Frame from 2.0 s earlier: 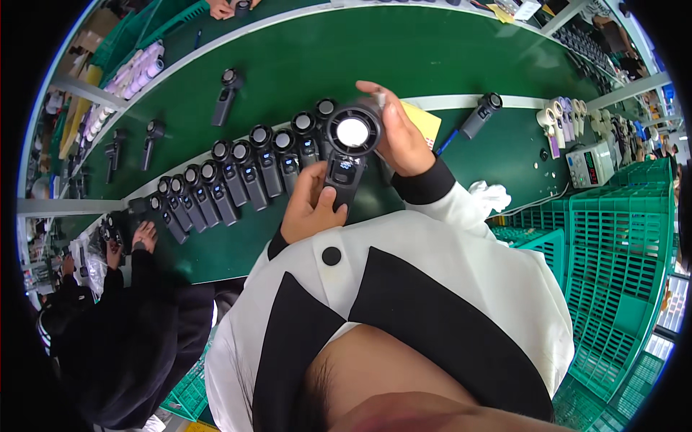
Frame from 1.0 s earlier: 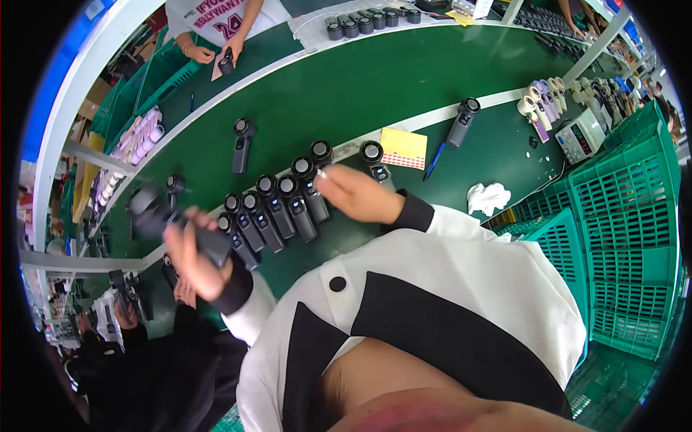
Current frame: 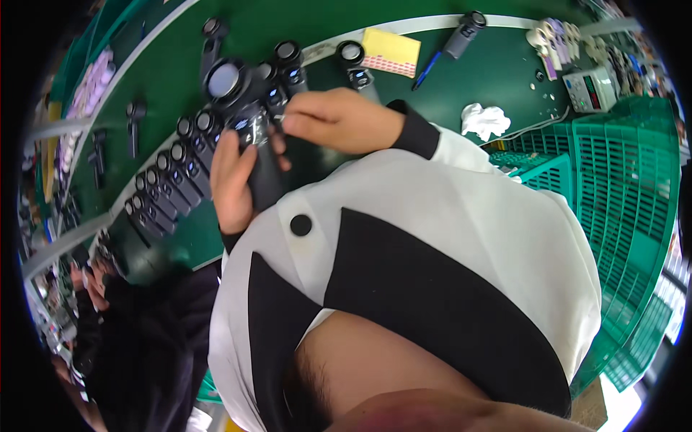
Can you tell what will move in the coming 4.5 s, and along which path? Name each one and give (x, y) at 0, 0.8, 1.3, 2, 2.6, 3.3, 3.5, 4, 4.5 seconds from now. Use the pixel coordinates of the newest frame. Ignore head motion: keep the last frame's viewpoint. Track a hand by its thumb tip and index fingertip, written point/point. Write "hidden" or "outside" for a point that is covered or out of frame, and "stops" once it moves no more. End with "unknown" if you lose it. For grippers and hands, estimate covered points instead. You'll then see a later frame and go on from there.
dark gray handheld fan: (247, 127) (246, 119) (141, 167) (186, 16) outside stops
dark gray handheld fan: (357, 71) (357, 71) (357, 71) (357, 71) (349, 71) (296, 76) (288, 96) (95, 185) (96, 320)
left hand: (250, 146)/(265, 127) (268, 140)/(246, 101) (141, 178)/(153, 143) (178, 93)/(175, 70) (329, 54)/(320, 56) (301, 137)/(279, 108) (302, 148)/(272, 120) (84, 195)/(99, 163) (117, 352)/(80, 308)
right hand: (290, 126)/(292, 131) (291, 129)/(302, 136) (295, 118)/(294, 124) (355, 99)/(367, 95) (343, 93)/(361, 92) (339, 25)/(320, 23) (311, 36)/(285, 61) (269, 114)/(266, 102) (270, 137)/(269, 130)

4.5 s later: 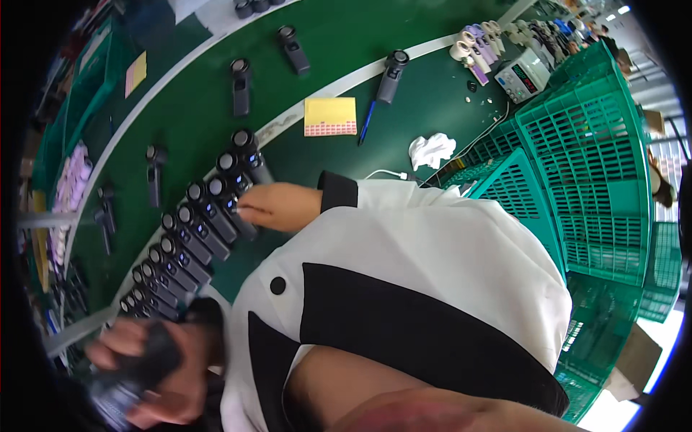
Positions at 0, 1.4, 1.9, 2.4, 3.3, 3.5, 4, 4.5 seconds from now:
dark gray handheld fan: (130, 378) (215, 199) (184, 219) (100, 260) (280, 52) (280, 52) (280, 52) hidden
dark gray handheld fan: (252, 157) (252, 157) (252, 157) (252, 157) (252, 157) (257, 150) (262, 169) (258, 184)
left hand: (149, 409)/(109, 374) (242, 216)/(204, 185) (202, 233)/(198, 207) (134, 361)/(116, 300) (276, 176)/(262, 180) (284, 165)/(268, 170) (281, 204)/(268, 198) (269, 199)/(286, 195)
right hand: (246, 220)/(244, 214) (253, 196)/(266, 200) (261, 197)/(262, 202) (268, 173)/(271, 177) (288, 146)/(295, 152) (283, 147)/(286, 155) (275, 121)/(264, 120) (257, 140)/(247, 130)

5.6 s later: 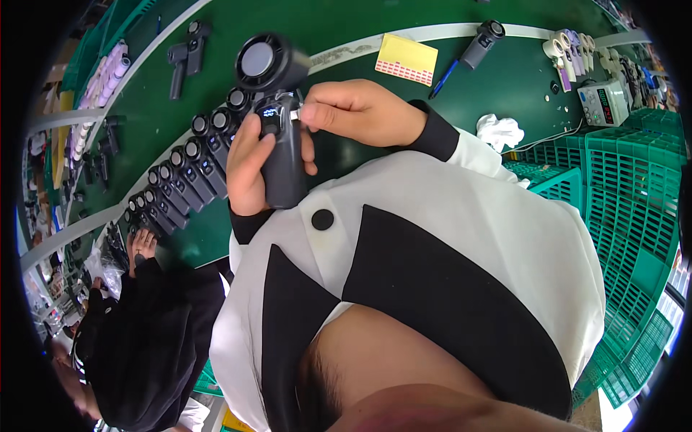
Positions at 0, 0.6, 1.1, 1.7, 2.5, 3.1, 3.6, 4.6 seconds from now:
dark gray handheld fan: (274, 117) (273, 116) (275, 109) (210, 60) outside stops
dark gray handheld fan: (288, 95) (288, 95) (288, 95) (288, 95) (367, 83) (357, 77) (341, 79) (193, 116)
left hand: (261, 131)/(292, 111) (280, 145)/(282, 128) (288, 130)/(278, 92) (106, 238)/(87, 152) (336, 5)/(337, 7) (361, 114)/(345, 96) (357, 129)/(334, 111) (178, 125)/(201, 96)
right hand: (310, 117)/(313, 132) (310, 126)/(327, 132) (320, 118)/(319, 129) (365, 66)/(357, 76) (363, 89)/(383, 79) (404, 24)/(376, 14) (372, 15)/(356, 30) (328, 81)/(346, 92)

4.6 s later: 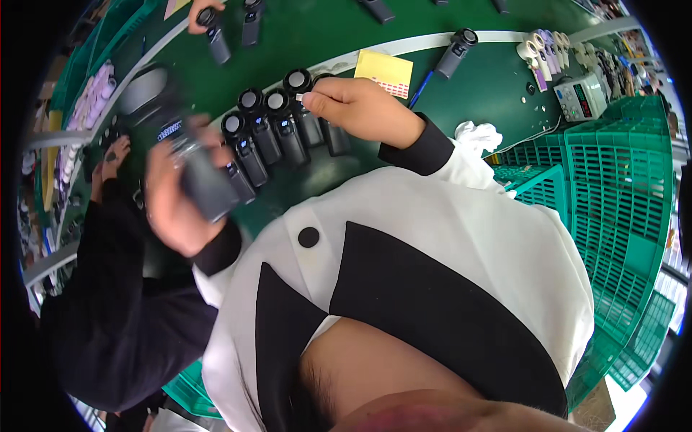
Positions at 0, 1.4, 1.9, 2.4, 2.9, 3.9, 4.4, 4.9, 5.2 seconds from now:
dark gray handheld fan: (178, 140) (241, 117) (134, 312) outside outside stops
dark gray handheld fan: (332, 124) (332, 124) (332, 124) (332, 124) (331, 105) (302, 131) (147, 371) (200, 142) (246, 143)
left hand: (165, 150)/(186, 121) (239, 141)/(257, 115) (123, 338)/(70, 263) (344, 20)/(345, 19) (304, 131)/(300, 125) (330, 157)/(325, 136) (119, 381)/(90, 341) (199, 154)/(214, 134) (248, 163)/(258, 118)
right hand: (305, 101)/(323, 111) (313, 117)/(312, 131) (317, 100)/(319, 109) (354, 107)/(356, 104) (325, 126)/(347, 113) (333, 66)/(333, 46) (297, 125)/(288, 122) (291, 130)/(310, 132) (296, 158)/(304, 170)

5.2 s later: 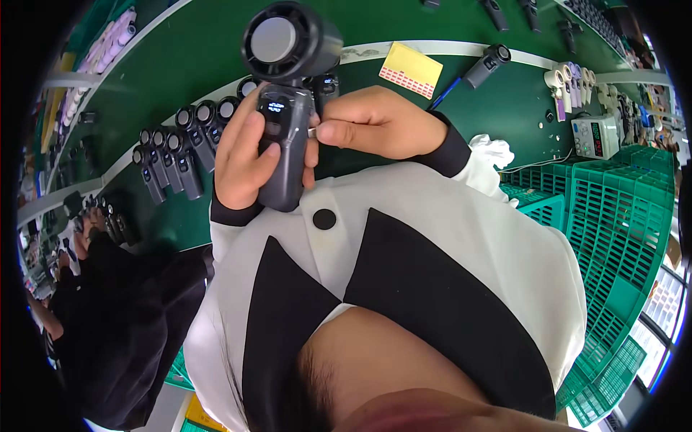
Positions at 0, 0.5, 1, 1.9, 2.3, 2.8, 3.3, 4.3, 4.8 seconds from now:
dark gray handheld fan: (285, 106) (300, 106) (310, 107) (253, 98) (61, 319) (338, 16) outside stops
dark gray handheld fan: (327, 87) (327, 87) (327, 87) (327, 87) (327, 87) (327, 87) (333, 88) (348, 91) (334, 95)
left hand: (272, 129)/(291, 85) (292, 138)/(302, 86) (297, 139)/(292, 80) (245, 117)/(273, 92) unknown
right hand: (325, 134)/(327, 148) (344, 126)/(356, 136) (348, 133)/(365, 145) (349, 106)/(343, 117) (310, 120)/(308, 126) (349, 126)/(340, 129) (351, 99)/(356, 97) (395, 47)/(379, 36) (369, 49)/(368, 35)

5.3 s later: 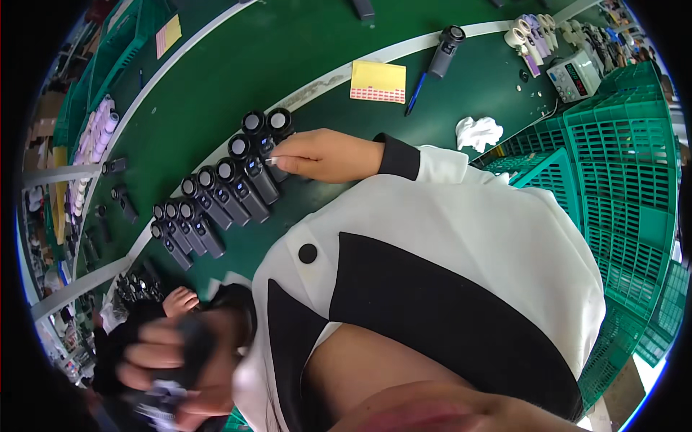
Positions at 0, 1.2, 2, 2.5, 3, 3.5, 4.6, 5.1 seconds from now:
dark gray handheld fan: (162, 389) (258, 149) (253, 154) (264, 139) (213, 167) (164, 346) (330, 11) (330, 11)
left hand: (166, 403)/(134, 373) (266, 173)/(251, 134) (271, 176)/(257, 142) (291, 169)/(258, 129) (200, 176)/(216, 151) (154, 394)/(110, 353) (294, 140)/(292, 133) (313, 160)/(302, 158)
right hand: (284, 166)/(277, 161) (301, 150)/(311, 160) (298, 153)/(311, 159) (302, 150)/(308, 146) (309, 127)/(317, 143) (302, 154)/(312, 157) (309, 153)/(324, 139) (293, 150)/(300, 145)

